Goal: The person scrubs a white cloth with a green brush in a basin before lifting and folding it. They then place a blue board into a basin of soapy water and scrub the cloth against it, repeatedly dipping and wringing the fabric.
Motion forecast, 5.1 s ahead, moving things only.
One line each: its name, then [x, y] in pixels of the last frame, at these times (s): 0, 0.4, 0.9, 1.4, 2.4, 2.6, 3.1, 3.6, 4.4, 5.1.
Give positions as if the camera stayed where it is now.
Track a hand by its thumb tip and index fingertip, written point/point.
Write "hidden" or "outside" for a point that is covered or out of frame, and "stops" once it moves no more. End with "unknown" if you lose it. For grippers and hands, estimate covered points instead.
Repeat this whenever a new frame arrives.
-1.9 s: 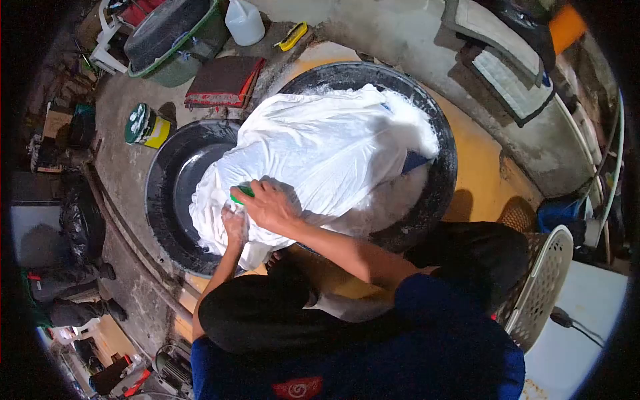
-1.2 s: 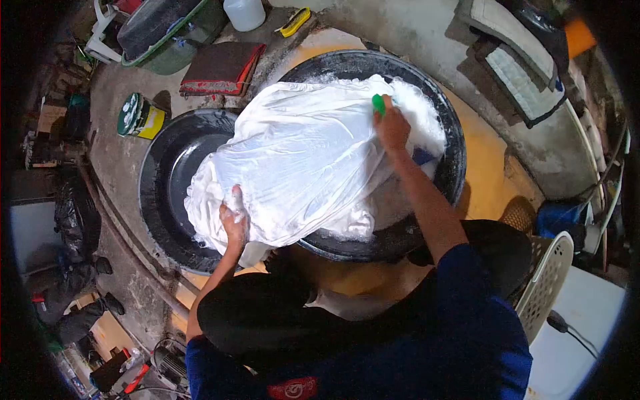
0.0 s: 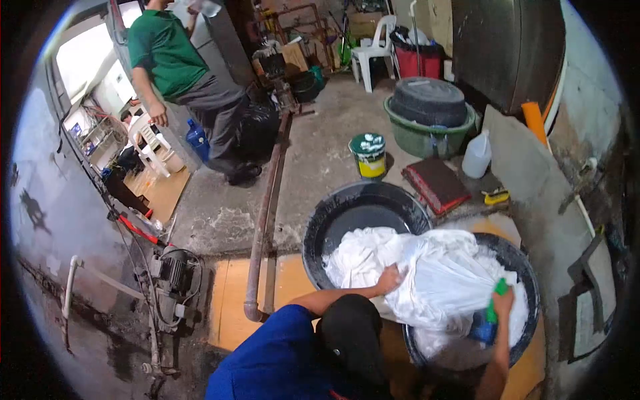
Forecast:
white cloth: [425, 272] [434, 279] [440, 284] [449, 280] [440, 285] [437, 284] [439, 287] [446, 285] [425, 282] [409, 256]
green scrub brush: [497, 298] [515, 314] [499, 286] [456, 267] [494, 290] [479, 275] [450, 259] [447, 276] [506, 324] [509, 335]
left hand: [401, 276]/[408, 263] [397, 278]/[408, 267] [400, 269]/[397, 263] [407, 266]/[395, 268] [399, 264]/[397, 271] [399, 265]/[397, 267] [389, 272]/[384, 269] [406, 265]/[393, 274] [387, 267]/[385, 248] [402, 192]/[397, 163]
right hand: [494, 298]/[505, 289] [515, 305]/[523, 302] [462, 283]/[463, 276] [442, 275]/[442, 265] [473, 292]/[479, 285] [471, 285]/[473, 275] [441, 267]/[441, 257] [439, 286]/[440, 275] [506, 322]/[514, 317] [404, 281]/[425, 246]

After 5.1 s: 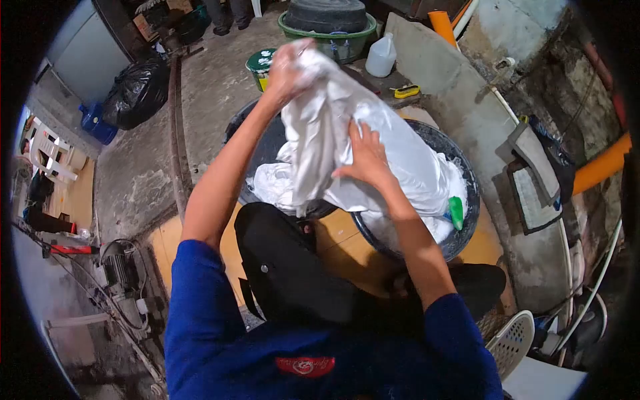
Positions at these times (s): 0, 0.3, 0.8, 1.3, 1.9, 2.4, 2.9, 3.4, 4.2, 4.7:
white cloth: [340, 135] [350, 150] [357, 164] [373, 166] [364, 170] [340, 161] [270, 139] [296, 104] [415, 76] [393, 144]
blue board: [446, 212] [446, 212] [446, 212] [446, 212] [446, 212] [446, 212] [404, 177] [411, 207] stops
left hand: [320, 72]/[310, 49] [328, 67]/[316, 50] [317, 183]/[313, 163] [351, 203]/[350, 193] [372, 202]/[375, 189] [336, 139]/[336, 127] [191, 31]/[199, 25] [300, 59]/[280, 37] [285, 108]/[282, 103] [391, 93]/[400, 71]
right hand: [341, 165]/[353, 125] [353, 135]/[359, 136] [340, 105]/[344, 113] [337, 132]/[341, 140] [419, 197]/[426, 200] [354, 180]/[354, 168] [334, 177]/[347, 143] [281, 7]/[284, 2] [616, 146]/[611, 139] [407, 155]/[433, 124]

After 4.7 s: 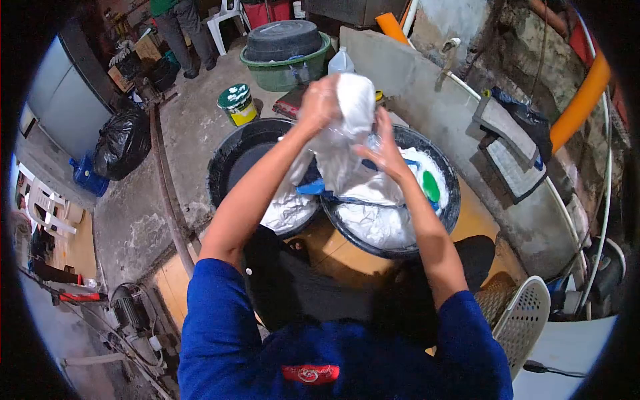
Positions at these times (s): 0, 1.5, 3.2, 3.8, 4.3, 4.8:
white cloth: [345, 145] [367, 152] [409, 124] [392, 172] [399, 177] [397, 178]
left hand: [332, 101]/[336, 80] [402, 65]/[418, 52] [439, 5]/[444, 3] [426, 186]/[416, 148] [411, 137]/[420, 122] [408, 184]/[414, 168]
right hand: [360, 152]/[381, 118] [396, 112]/[408, 91] [395, 171]/[403, 144] [423, 156]/[424, 141] [432, 145]/[440, 139] [426, 151]/[422, 143]

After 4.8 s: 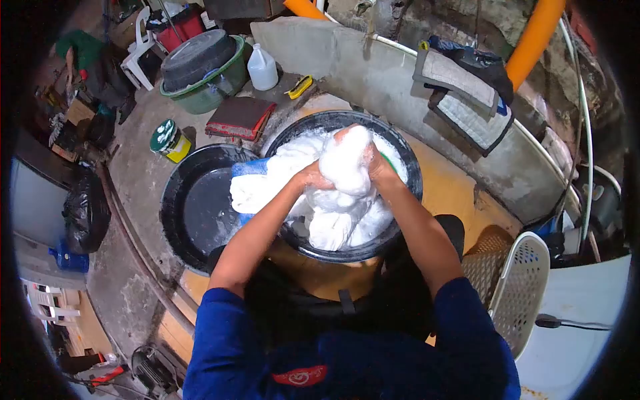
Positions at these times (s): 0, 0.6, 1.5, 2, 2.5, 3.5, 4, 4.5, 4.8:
white cloth: [330, 185] [304, 183] [296, 178] [296, 179] [307, 177] [297, 181] [306, 184] [301, 192] [313, 175]
left hand: [344, 190]/[348, 166] [333, 165]/[333, 143] [329, 140]/[327, 132] [337, 156]/[333, 149] [344, 183]/[352, 174] [340, 164]/[344, 156] [339, 193]/[346, 187] [345, 180]/[347, 170] [325, 154]/[329, 135]
right hand: [356, 143]/[350, 134] [345, 141]/[352, 137] [338, 123]/[356, 106] [339, 138]/[346, 126] [350, 142]/[350, 125] [329, 138]/[330, 137] [339, 148]/[348, 150] [334, 131]/[335, 113] [333, 140]/[321, 136]

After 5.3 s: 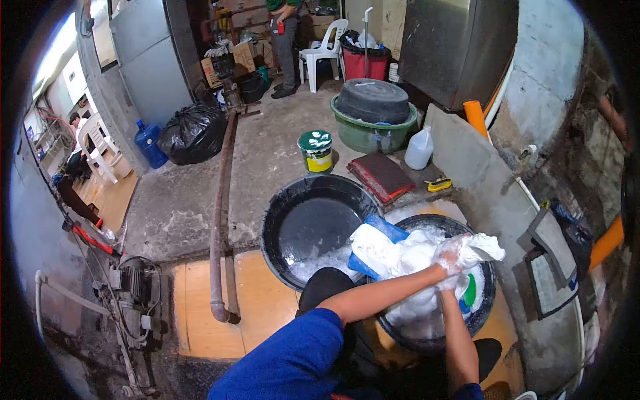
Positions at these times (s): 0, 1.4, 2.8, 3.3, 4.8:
white cloth: [425, 260] [441, 266] [449, 274] [448, 279] [452, 257]
left hand: [467, 263]/[469, 234] [480, 253]/[484, 235] [468, 269]/[478, 257] [471, 269]/[475, 254] [469, 262]/[473, 239]
right hand: [450, 252]/[445, 244] [471, 254]/[462, 242] [474, 266]/[475, 247] [470, 257]/[471, 244] [462, 260]/[466, 248]

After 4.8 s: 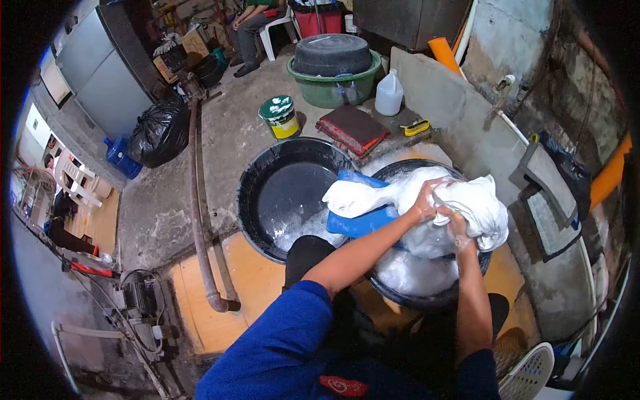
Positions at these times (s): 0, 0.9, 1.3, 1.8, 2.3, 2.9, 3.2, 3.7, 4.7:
white cloth: [435, 205] [438, 224] [458, 212] [457, 217] [465, 218] [522, 161] [528, 123] [499, 161] [470, 183]
left hand: [454, 209]/[455, 183] [459, 204]/[455, 192] [460, 242]/[456, 173] [452, 213]/[453, 186] [435, 209]/[431, 193] [410, 202]/[413, 192] [408, 199]/[408, 184] [476, 196]/[465, 137] [499, 174]/[489, 100]
right hand: [447, 207]/[449, 193] [442, 207]/[430, 204] [452, 199]/[441, 191] [446, 194]/[442, 195] [435, 210]/[442, 197] [532, 154]/[517, 149] [571, 80]/[567, 79] [496, 124]/[490, 121] [492, 143]/[517, 133]

